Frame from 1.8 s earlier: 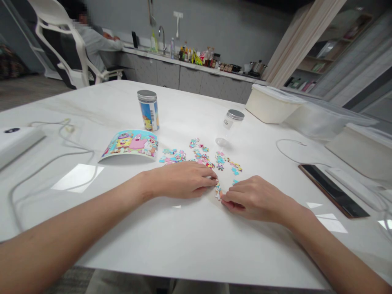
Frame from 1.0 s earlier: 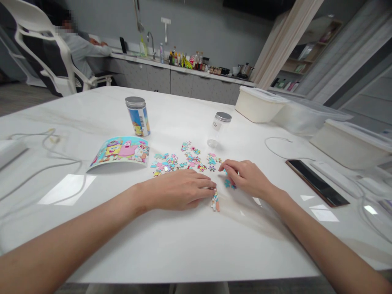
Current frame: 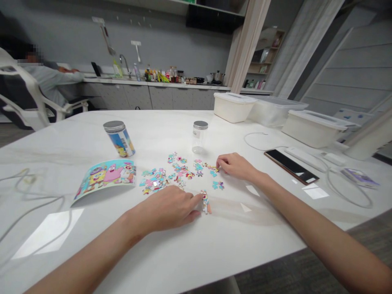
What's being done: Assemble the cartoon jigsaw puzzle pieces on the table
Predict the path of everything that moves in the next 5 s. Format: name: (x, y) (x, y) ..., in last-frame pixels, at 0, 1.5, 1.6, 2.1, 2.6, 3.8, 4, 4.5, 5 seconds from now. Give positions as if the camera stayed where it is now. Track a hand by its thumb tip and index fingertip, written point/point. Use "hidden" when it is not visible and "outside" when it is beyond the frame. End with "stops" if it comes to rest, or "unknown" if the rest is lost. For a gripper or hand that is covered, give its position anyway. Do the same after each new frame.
left hand: (195, 212)/(198, 200) (207, 213)/(191, 200) (207, 213)/(193, 198) (206, 212)/(195, 197) (158, 169)/(154, 166) (157, 175)/(158, 172) (147, 175)/(145, 174) (149, 179)/(150, 177) (158, 169)/(157, 172)
right hand: (220, 163)/(218, 170) (217, 165)/(217, 173) (218, 165)/(217, 174) (217, 165)/(218, 174) (217, 163)/(217, 172) (197, 165)/(184, 169) (196, 163)/(185, 168) (197, 161)/(188, 162) (200, 164)/(186, 165)

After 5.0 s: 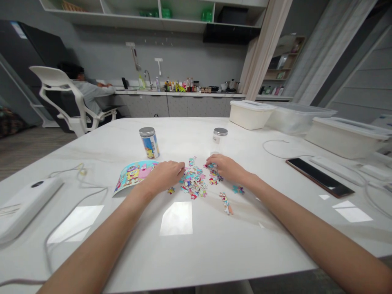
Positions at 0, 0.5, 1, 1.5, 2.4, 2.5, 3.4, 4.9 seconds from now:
white patterned puzzle piece: (193, 158) (193, 158) (194, 154) (201, 164) (218, 190) (218, 194) (220, 200) (222, 200)
left hand: (182, 169)/(180, 173) (187, 163)/(188, 163) (196, 154)/(195, 153) (205, 165)/(196, 165) (217, 196)/(219, 196) (217, 201)/(219, 199) (217, 204)/(220, 208) unknown
right hand: (220, 168)/(206, 168) (219, 165)/(206, 163) (217, 164)/(208, 163) (206, 163)/(203, 164) (223, 192)/(224, 193) (224, 195)/(225, 194) stops

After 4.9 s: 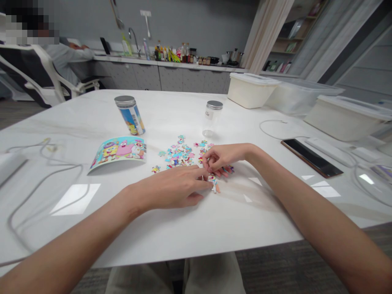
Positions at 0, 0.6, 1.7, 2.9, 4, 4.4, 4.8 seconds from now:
turquoise and pink puzzle piece: hidden hidden hidden hidden (176, 143) (181, 143) (191, 146)
right hand: (209, 175)/(211, 173) (208, 169)/(209, 167) (214, 130)/(219, 143) (198, 156)/(194, 160) (201, 148)/(195, 148) (198, 147)/(193, 146) (191, 142)/(191, 147)

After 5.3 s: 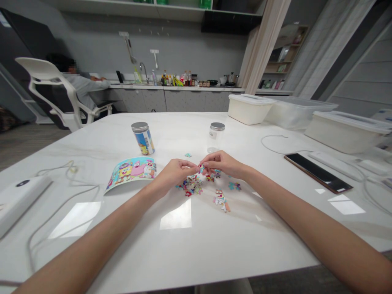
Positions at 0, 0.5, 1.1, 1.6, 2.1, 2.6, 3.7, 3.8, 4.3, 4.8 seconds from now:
turquoise and pink puzzle piece: (202, 169) (202, 171) (204, 171) (205, 173) (206, 176) stops
left hand: (206, 171)/(198, 174) (206, 172)/(199, 174) (205, 178)/(201, 179) (205, 175)/(201, 179) (209, 178)/(204, 182) (210, 179)/(204, 183) (208, 179)/(203, 182) (208, 179)/(203, 182) (209, 180)/(204, 183) (210, 182)/(204, 185)
right hand: (203, 166)/(200, 169) (203, 167)/(201, 168) (204, 167)/(203, 169) (204, 168)/(204, 170) (206, 171)/(206, 173) (208, 168)/(207, 172) (208, 172)/(206, 173) stops

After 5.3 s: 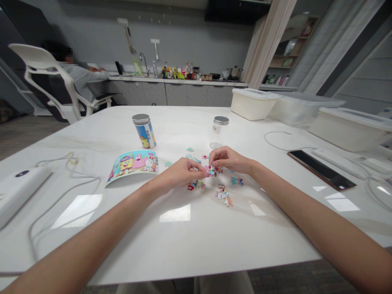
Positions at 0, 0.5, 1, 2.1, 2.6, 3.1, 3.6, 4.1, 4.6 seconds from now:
turquoise and pink puzzle piece: (211, 171) (212, 177) (218, 179) (221, 181) (221, 180) (220, 182) (219, 186) (219, 187) (218, 184)
left hand: (211, 177)/(206, 180) (208, 180)/(207, 185) (209, 202)/(221, 200) (212, 201)/(219, 194) (211, 202)/(220, 194) (207, 199)/(213, 198) (209, 201)/(214, 201) stops
right hand: (211, 167)/(211, 168) (212, 174)/(212, 175) (217, 176)/(218, 177) (222, 178)/(219, 178) (220, 176)/(220, 177) (219, 180)/(219, 180) (220, 184)/(217, 185) (218, 185)/(217, 186) (217, 182)/(218, 182)

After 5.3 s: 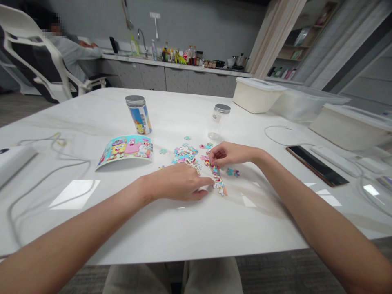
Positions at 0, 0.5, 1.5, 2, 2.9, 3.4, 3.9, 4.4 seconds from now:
turquoise and pink puzzle piece: (214, 170) (213, 173) (215, 175) (215, 177) (215, 178) (214, 174) (212, 170) (217, 168)
right hand: (214, 167)/(215, 168) (213, 170)/(211, 171) (215, 173)/(215, 173) (217, 175)/(214, 176) (214, 175)/(214, 176) (212, 173)/(215, 173) (209, 168)/(212, 170) (214, 166)/(220, 166)

